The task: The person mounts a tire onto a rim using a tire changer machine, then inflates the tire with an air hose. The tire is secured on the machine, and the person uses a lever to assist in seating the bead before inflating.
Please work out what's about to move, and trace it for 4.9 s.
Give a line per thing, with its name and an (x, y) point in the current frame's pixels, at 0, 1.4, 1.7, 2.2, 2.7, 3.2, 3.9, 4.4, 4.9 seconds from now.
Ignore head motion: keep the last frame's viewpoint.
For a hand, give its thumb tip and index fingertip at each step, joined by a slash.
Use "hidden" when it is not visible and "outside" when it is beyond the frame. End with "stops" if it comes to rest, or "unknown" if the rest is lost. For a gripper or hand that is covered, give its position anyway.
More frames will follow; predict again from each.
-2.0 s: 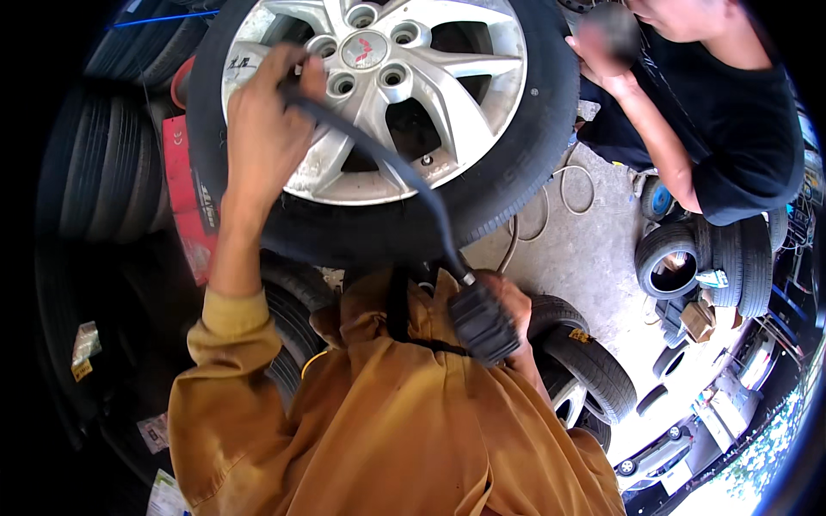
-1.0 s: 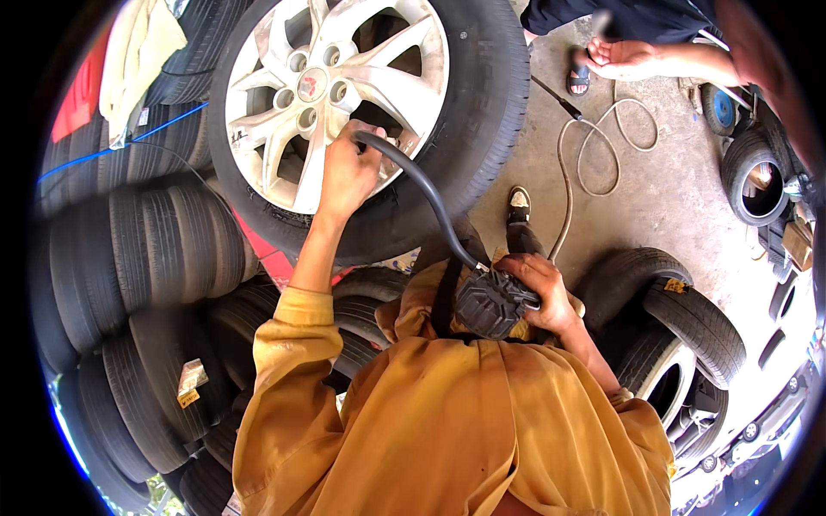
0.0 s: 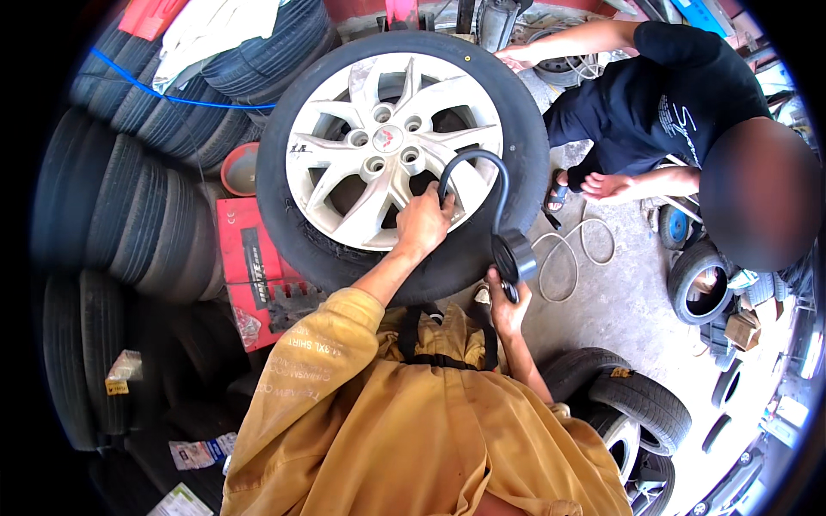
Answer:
black tire on silver alloy rim: (394, 147) hidden hidden hidden hidden (384, 160) (358, 141) (366, 148) (368, 148)
tire inflator gauge with air hose: (512, 255) (526, 264) (516, 267) (545, 261) (545, 225) (536, 220) (503, 169) (522, 186) (510, 189)
right hand: (490, 272)/(492, 271) (501, 276)/(505, 277) (497, 279)/(502, 274) (521, 272)/(520, 271) (529, 250)/(532, 249) (525, 241)/(519, 237) (512, 211)/(503, 214) (527, 223)/(517, 227) (522, 223)/(510, 219)

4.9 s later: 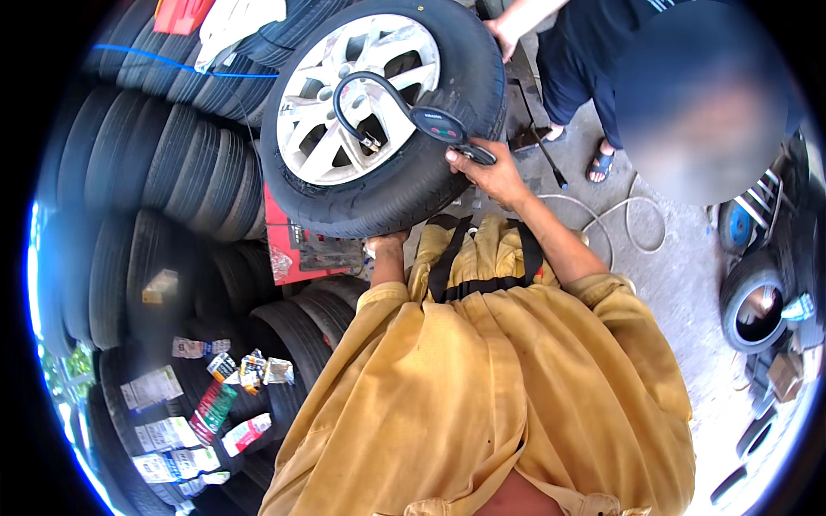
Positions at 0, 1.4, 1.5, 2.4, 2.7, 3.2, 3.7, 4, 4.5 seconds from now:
black tire on silver alloy rim: (364, 103) (378, 114) (379, 114) (380, 110) (381, 109) (384, 115) (389, 119) (397, 127) (391, 136)
tire inflator gauge with air hose: (440, 121) (473, 156) (474, 159) (496, 168) (509, 171) (505, 184) (511, 187) (501, 188) (501, 112)
left hand: (396, 203)/(388, 201) (411, 228)/(392, 229) (411, 229)/(393, 230) unknown
right hand: (447, 156)/(452, 156) (471, 179)/(471, 171) (473, 181)/(473, 172) (493, 194)/(495, 168) (506, 192)/(501, 175) (502, 200)/(497, 179) (510, 209)/(501, 189) (508, 202)/(496, 179) (487, 134)/(497, 126)

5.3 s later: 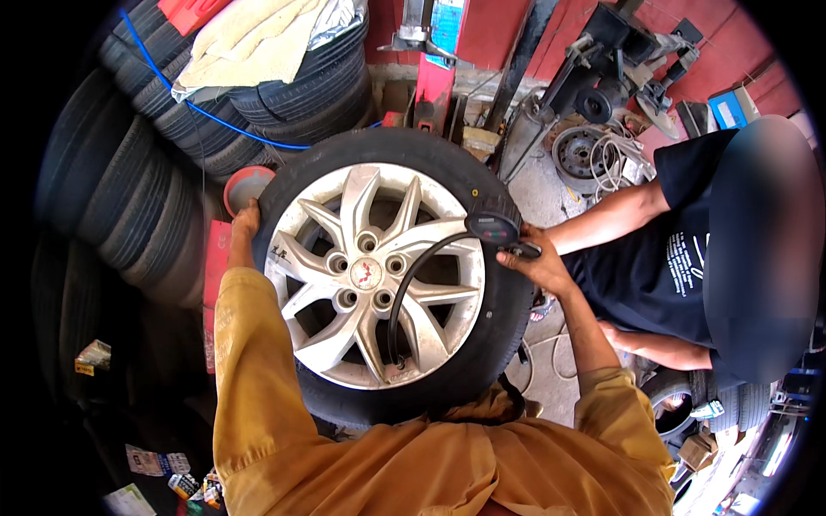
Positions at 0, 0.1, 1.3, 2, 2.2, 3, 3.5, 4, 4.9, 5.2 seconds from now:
black tire on silver alloy rim: (374, 275) (378, 273) (378, 260) (372, 259) (376, 252) (368, 253) (377, 278) (376, 276) (365, 276) (378, 282)
tire inflator gauge with air hose: (493, 223) (498, 234) (503, 326) (498, 333) (496, 327) (501, 333) (474, 315) (462, 322) (473, 329) (483, 333)
left hand: (252, 202)/(251, 206) (244, 209)/(241, 203) (241, 236)/(244, 241) (241, 257)/(237, 249) (235, 256)/(232, 260) (231, 270)/(223, 266) (246, 333)/(250, 339) (255, 334)/(260, 344) (253, 338)/(239, 342) (251, 307)/(232, 316)
right hand: (496, 260)/(509, 245) (490, 268)/(502, 251) (494, 355)/(510, 359) (491, 360)/(502, 355) (487, 356)/(500, 352) (491, 356)/(503, 355) (472, 357)/(479, 350) (474, 359)/(480, 349) (477, 364)/(485, 359) (483, 368)/(491, 363)

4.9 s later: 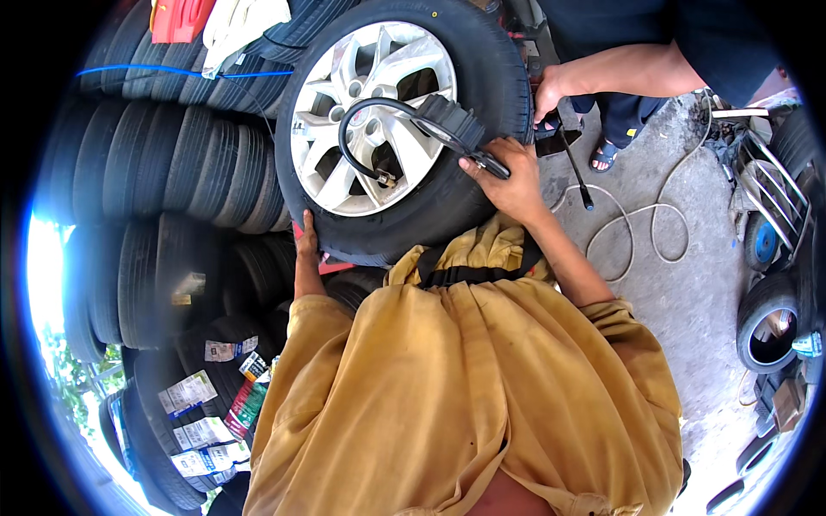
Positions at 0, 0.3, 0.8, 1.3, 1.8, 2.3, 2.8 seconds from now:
black tire on silver alloy rim: (377, 121) (379, 118) (385, 115) (397, 113) (389, 102) (392, 110) (389, 123)
tire inflator gauge with air hose: (449, 124) (464, 128) (455, 188) (394, 175) (374, 168) (378, 186) (368, 227)
left hand: (311, 212)/(307, 224) (299, 181)/(289, 196) (330, 95)/(330, 106) (331, 80)/(339, 87) (326, 72)/(330, 77) (344, 89)/(341, 100) (356, 78)/(334, 92)
right hand: (464, 163)/(483, 162) (472, 168)/(491, 168) (470, 216)/(480, 204) (429, 200)/(440, 175) (410, 171)/(416, 159) (418, 194)/(423, 178) (412, 237)/(421, 221)

